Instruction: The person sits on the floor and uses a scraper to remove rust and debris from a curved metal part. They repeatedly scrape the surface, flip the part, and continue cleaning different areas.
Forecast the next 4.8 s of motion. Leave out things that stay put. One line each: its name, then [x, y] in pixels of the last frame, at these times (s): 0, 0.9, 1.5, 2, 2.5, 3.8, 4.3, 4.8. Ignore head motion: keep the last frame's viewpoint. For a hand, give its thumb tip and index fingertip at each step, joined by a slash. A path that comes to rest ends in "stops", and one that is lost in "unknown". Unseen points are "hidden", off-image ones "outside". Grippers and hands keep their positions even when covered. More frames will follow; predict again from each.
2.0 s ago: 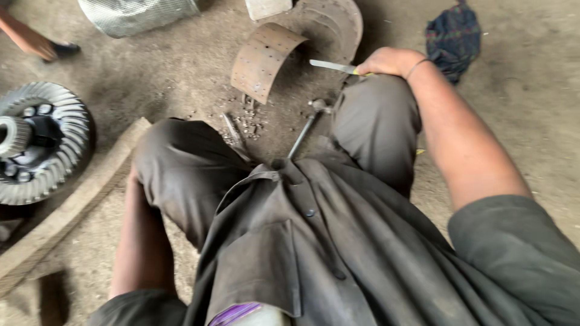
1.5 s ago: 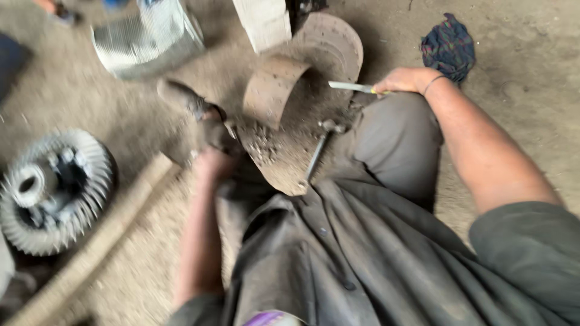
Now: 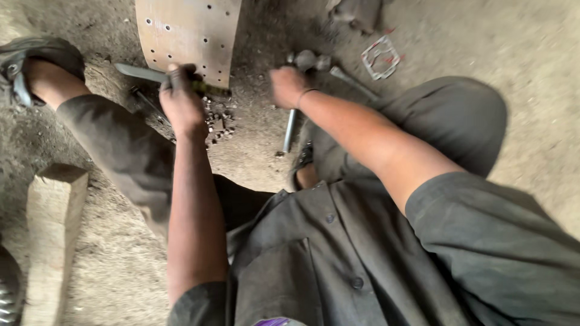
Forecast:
scraper blade with yellow-green handle: [168, 79] [134, 94] [158, 98] [146, 99] [152, 100] [247, 26] [243, 62] [256, 46]
rusty curved brake shoe with holes: [188, 32] [188, 32] [188, 32] [188, 32] [188, 32] [225, 25] [220, 52] [223, 50]
left hand: [173, 63]/[197, 68] [137, 82]/[162, 82] [145, 79]/[166, 84] [148, 86]/[169, 89] [159, 92]/[179, 93] [195, 55]/[197, 64] [205, 100]/[198, 107] [221, 106]/[196, 101]
right hand: [277, 90]/[278, 88] [282, 104]/[278, 102] [266, 155]/[279, 158] [285, 158]/[287, 159] [276, 140]/[274, 140] [255, 54]/[259, 57] [250, 81]/[256, 81] [258, 59]/[269, 61]

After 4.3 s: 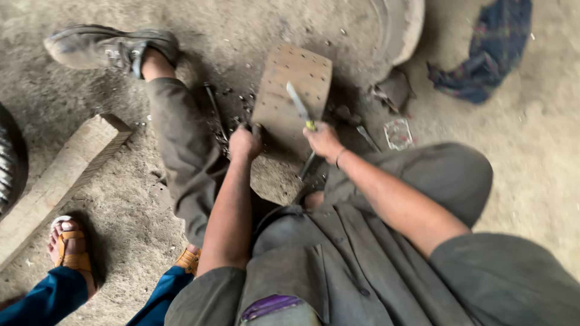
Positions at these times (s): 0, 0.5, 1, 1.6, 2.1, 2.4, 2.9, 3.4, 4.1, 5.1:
scraper blade with yellow-green handle: [304, 114] [317, 106] [315, 108] [322, 116] [328, 112] [350, 104] [342, 90] [344, 99] [339, 103] [345, 104]
rusty curved brake shoe with holes: [290, 98] [294, 98] [286, 97] [294, 110] [299, 107] [317, 93] stops
left hand: [258, 126]/[245, 127] [268, 138]/[248, 123] [258, 141]/[241, 127] [275, 148]/[257, 136] [280, 148]/[259, 131] [155, 172]/[119, 148] [120, 216]/[66, 225] [114, 249]/[60, 263] [104, 252]/[48, 263] [146, 198]/[99, 202]
right hand: [303, 131]/[306, 132] [314, 117]/[320, 122] [321, 114]/[323, 124] [320, 122]/[324, 125] [324, 121]/[330, 122] [346, 115]/[352, 116] [343, 102]/[347, 103] [345, 109]/[349, 110] [340, 113]/[344, 113] [345, 118]/[347, 117]

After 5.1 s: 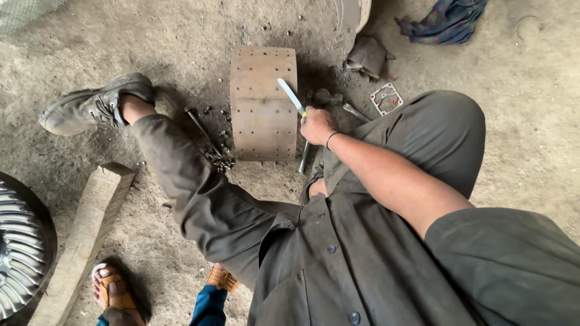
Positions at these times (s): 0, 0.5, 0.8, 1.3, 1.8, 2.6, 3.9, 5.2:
scraper blade with yellow-green handle: [298, 106] [297, 116] [297, 117] [303, 115] [303, 113] [295, 122] [283, 121] [267, 129]
left hand: [134, 267]/[92, 286] [162, 230]/[119, 235] [177, 207]/[131, 204] [244, 156]/[217, 140] [254, 160]/[232, 142] [260, 162]/[234, 142] [260, 162]/[236, 143] [263, 163]/[240, 149]
right hand: [302, 122]/[306, 118] [301, 130]/[305, 128] [302, 132]/[306, 130] [304, 133]/[308, 130] [304, 130]/[309, 129] [302, 134]/[306, 132] [282, 140]/[286, 140] [277, 137]/[282, 136]

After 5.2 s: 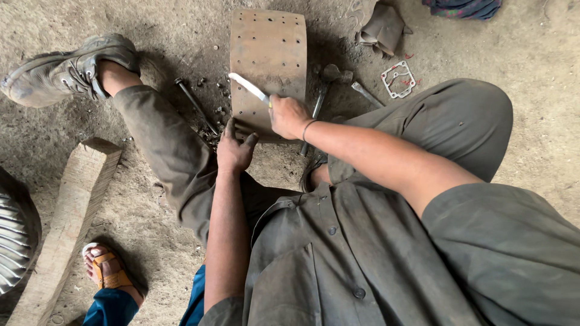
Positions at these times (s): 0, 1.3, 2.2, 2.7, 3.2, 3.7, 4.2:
scraper blade with yellow-green handle: [261, 97] [275, 105] [279, 94] [286, 94] [310, 96] [303, 98] [300, 103]
right hand: [272, 107]/[277, 106] [286, 112]/[291, 110] [280, 112]/[285, 113] [286, 113]/[289, 115] [301, 112]/[304, 114] [296, 115]/[300, 117] [294, 118]/[299, 118]

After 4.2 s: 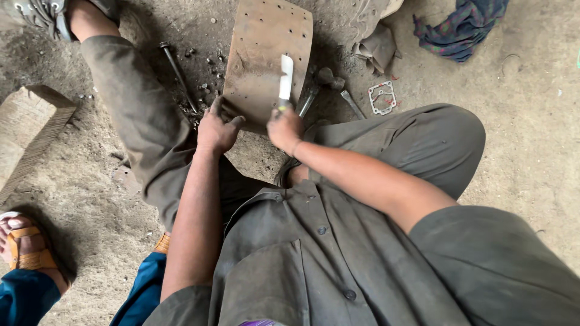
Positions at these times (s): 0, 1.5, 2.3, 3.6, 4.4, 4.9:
scraper blade with yellow-green handle: [285, 96] [260, 85] [256, 104] [249, 89] [265, 81] [284, 71]
rusty curved brake shoe with holes: [267, 62] [267, 61] [263, 59] [264, 51] [262, 50] [263, 55]
left hand: [242, 120]/[216, 95] [240, 114]/[216, 92] [232, 108]/[203, 82] [230, 110]/[211, 84] stops
right hand: [275, 109]/[278, 110] [265, 93]/[270, 93] [266, 111]/[266, 102] [260, 98]/[262, 100] [268, 100]/[269, 97] [275, 91]/[280, 94]

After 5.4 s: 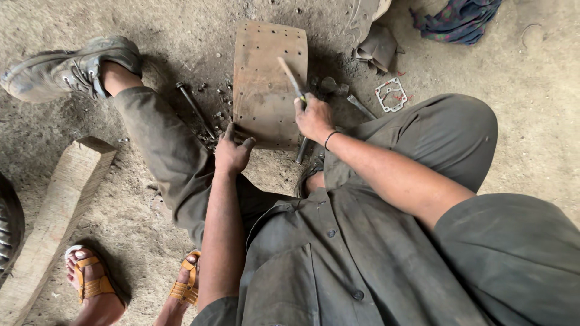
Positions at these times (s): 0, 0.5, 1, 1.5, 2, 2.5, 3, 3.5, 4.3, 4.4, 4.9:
scraper blade with yellow-green handle: [297, 89] [289, 103] [291, 94] [282, 115] [291, 100] [300, 89] [293, 114] [305, 88] [299, 93] [306, 88] [309, 61]
rusty curved brake shoe with holes: [269, 83] [270, 78] [270, 77] [269, 78] [268, 77] [270, 75] stops
left hand: [254, 140]/[230, 121] [269, 146]/[260, 115] stops
right hand: [300, 97]/[303, 99] [292, 119]/[291, 93] [290, 123]/[290, 100] [288, 119]/[284, 99] [292, 125]/[289, 108] [302, 111]/[298, 93] [299, 112]/[297, 97] [306, 107]/[302, 92] [312, 108]/[305, 95] [313, 95]/[304, 83] [316, 83]/[306, 71]

